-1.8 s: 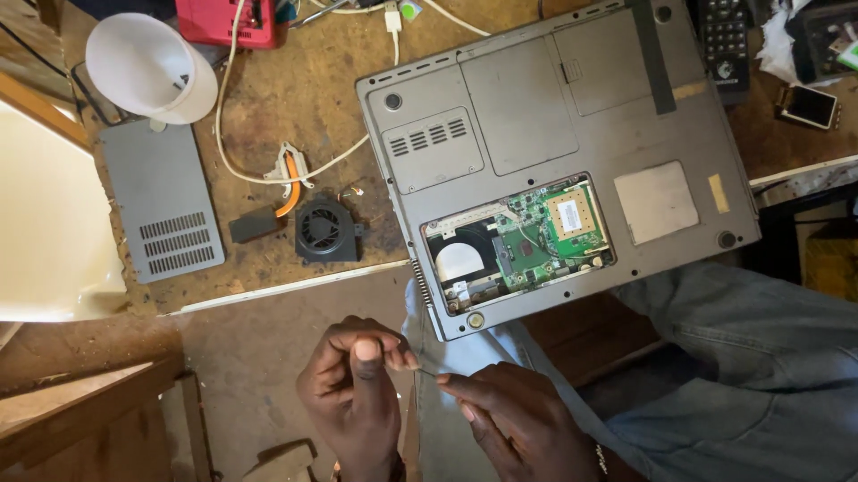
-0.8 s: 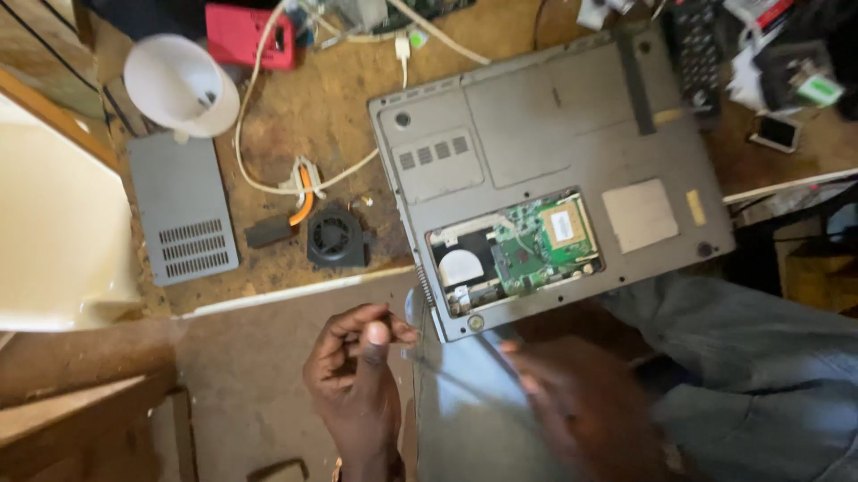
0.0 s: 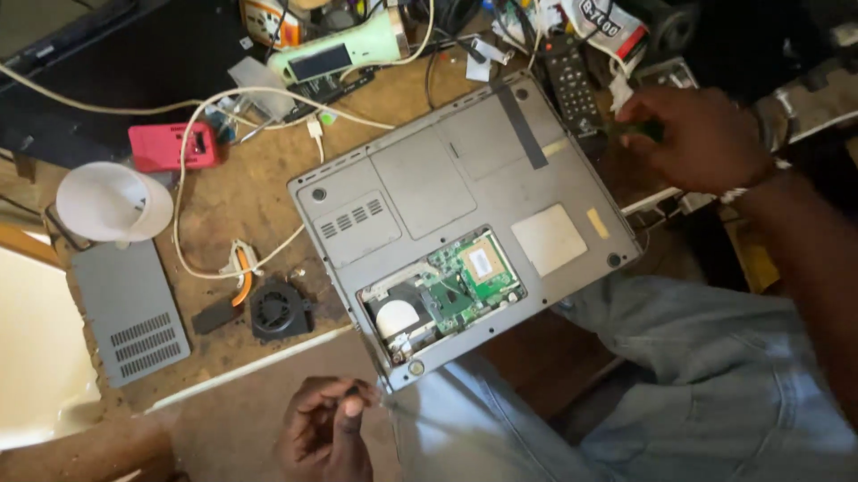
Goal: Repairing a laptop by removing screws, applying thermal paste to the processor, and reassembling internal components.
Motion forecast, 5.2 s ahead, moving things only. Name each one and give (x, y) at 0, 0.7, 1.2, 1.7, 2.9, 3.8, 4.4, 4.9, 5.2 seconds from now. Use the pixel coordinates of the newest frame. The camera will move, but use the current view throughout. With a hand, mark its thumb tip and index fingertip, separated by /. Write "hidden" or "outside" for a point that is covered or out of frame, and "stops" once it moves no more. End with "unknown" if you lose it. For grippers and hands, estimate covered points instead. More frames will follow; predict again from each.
white glue tube with red and black label: (603, 20) (615, 29) outside (498, 275) (485, 305) (484, 344) (472, 353) (462, 388) (456, 391)
small white tube cap: hidden hidden hidden (395, 318) (376, 338) (305, 346) (312, 329) (326, 322) (328, 319)
left hand: (349, 398)/(344, 390) (334, 431)/(342, 429) (374, 356)/(401, 349) (405, 328)/(407, 305) (373, 341)/(382, 339) (275, 341)/(324, 375) (279, 328)/(326, 364) (296, 318)/(333, 355) (301, 318)/(333, 356)
right hand: (628, 140)/(624, 123) (642, 38)/(664, 58) outside (552, 227)/(545, 225) (450, 310)/(445, 328) (450, 339)/(429, 303) (446, 345)/(465, 360) (456, 412)/(411, 342) (453, 379)/(412, 340)

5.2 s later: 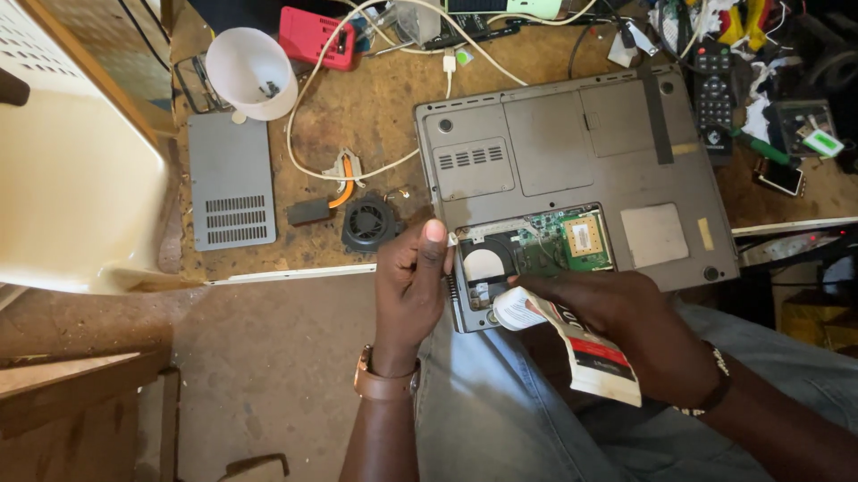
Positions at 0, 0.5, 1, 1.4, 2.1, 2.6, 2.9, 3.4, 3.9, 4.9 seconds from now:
right hand: (550, 331)/(518, 285) (543, 345)/(515, 285) (548, 337)/(512, 288) (545, 340)/(517, 286) (540, 353)/(515, 284) (540, 365)/(520, 285) (541, 361)/(519, 286) (538, 351)/(519, 288) (532, 363)/(514, 284) (535, 345)/(520, 286)

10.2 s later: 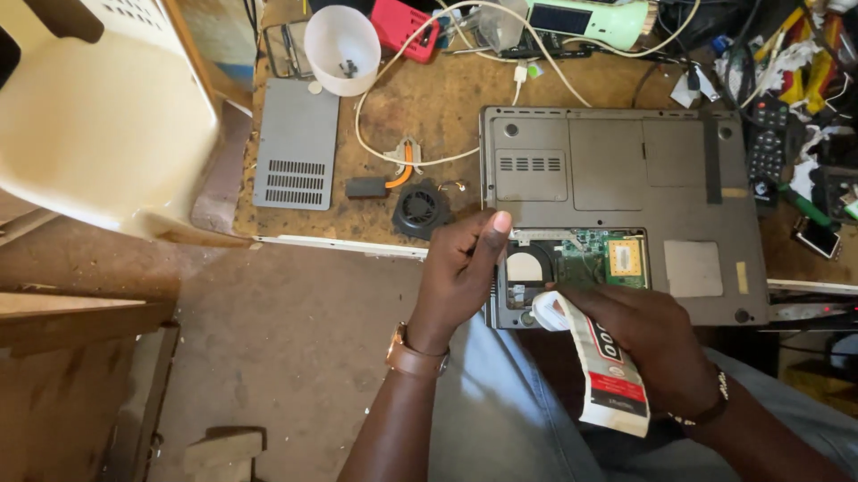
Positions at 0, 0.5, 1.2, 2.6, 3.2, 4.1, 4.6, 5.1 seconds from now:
white glue tube with red and black label: (599, 359) (601, 353) (600, 361) (599, 358) (596, 361) (725, 259) (738, 252) (735, 253)
left hand: (504, 217)/(487, 263) (505, 219)/(480, 260) (504, 218)/(482, 262) (502, 219)/(483, 263) (501, 219)/(476, 261) (563, 258)/(556, 252) (561, 260)/(561, 255) (562, 261)/(558, 259)
right hand: (566, 342)/(551, 292) (566, 346)/(554, 297) (567, 345)/(551, 297) (573, 353)/(559, 304) (575, 334)/(552, 291) (639, 262)/(622, 257) (650, 246)/(638, 249) (648, 246)/(630, 264)

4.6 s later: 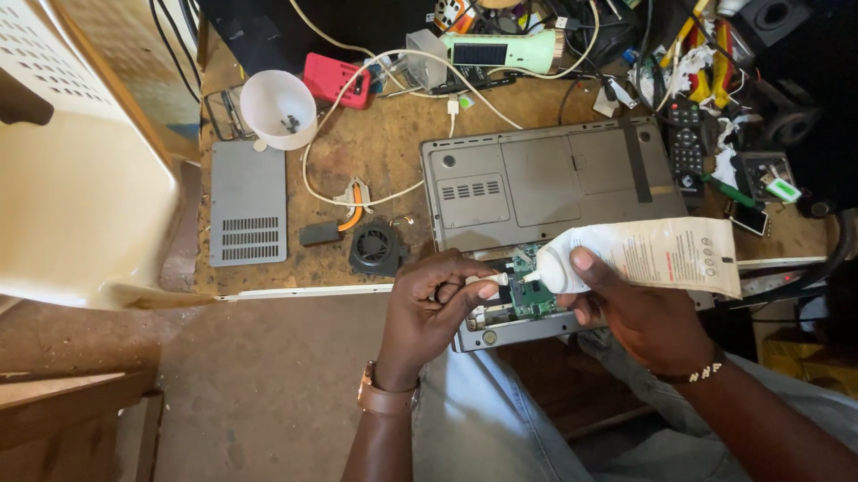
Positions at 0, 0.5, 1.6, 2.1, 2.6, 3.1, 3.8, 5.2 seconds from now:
white glue tube with red and black label: (635, 257) (631, 258) (592, 291) (600, 290) (590, 277) (750, 124) (651, 84) (651, 84)
small white tube cap: (493, 280) (495, 281) (489, 283) (501, 283) (524, 279) (648, 137) hidden hidden
small black rubber foot: hidden hidden hidden hidden hidden hidden (526, 267) (483, 334)
left hand: (494, 283)/(495, 277) (496, 283)/(494, 281) (504, 295)/(490, 258) (514, 303)/(495, 267) (524, 280)/(514, 298) (403, 248)/(433, 216) (419, 285)/(512, 212) (357, 267)/(416, 204)
right hand: (578, 255)/(571, 259) (576, 256)/(567, 273) (541, 280)/(539, 326) (557, 277)/(544, 310) (562, 272)/(552, 305) (711, 148)/(699, 149) (539, 278)/(529, 259) (487, 339)/(492, 339)

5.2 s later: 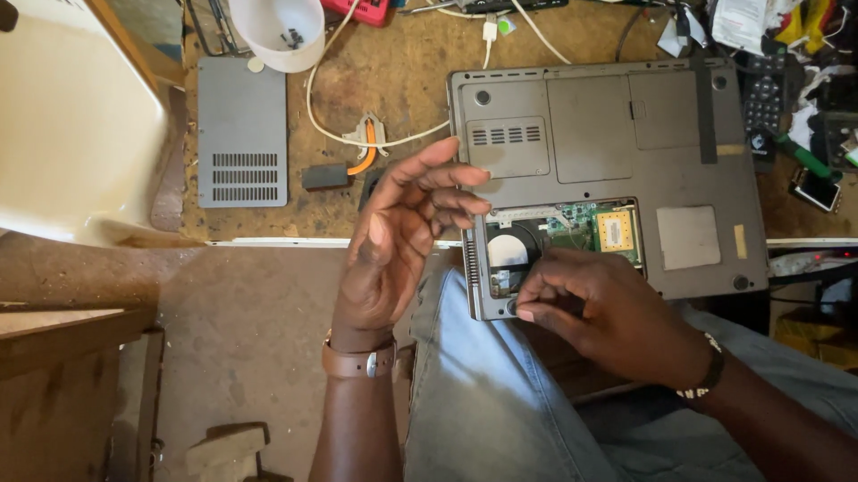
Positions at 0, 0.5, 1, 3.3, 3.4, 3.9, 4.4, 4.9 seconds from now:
grey laptop: (606, 185) (606, 185) (606, 185) (631, 183) (624, 183) (607, 181) stops
small black rubber foot: (513, 308) (514, 307) (514, 308) (538, 297) (528, 301) (517, 306) (512, 302) (528, 299)
left hand: (380, 225)/(452, 148) (373, 223)/(445, 149) (387, 222)/(455, 150) (554, 291)/(527, 265) (540, 297)/(530, 288) (533, 306)/(510, 277) (529, 304)/(502, 271) (538, 295)/(526, 285)

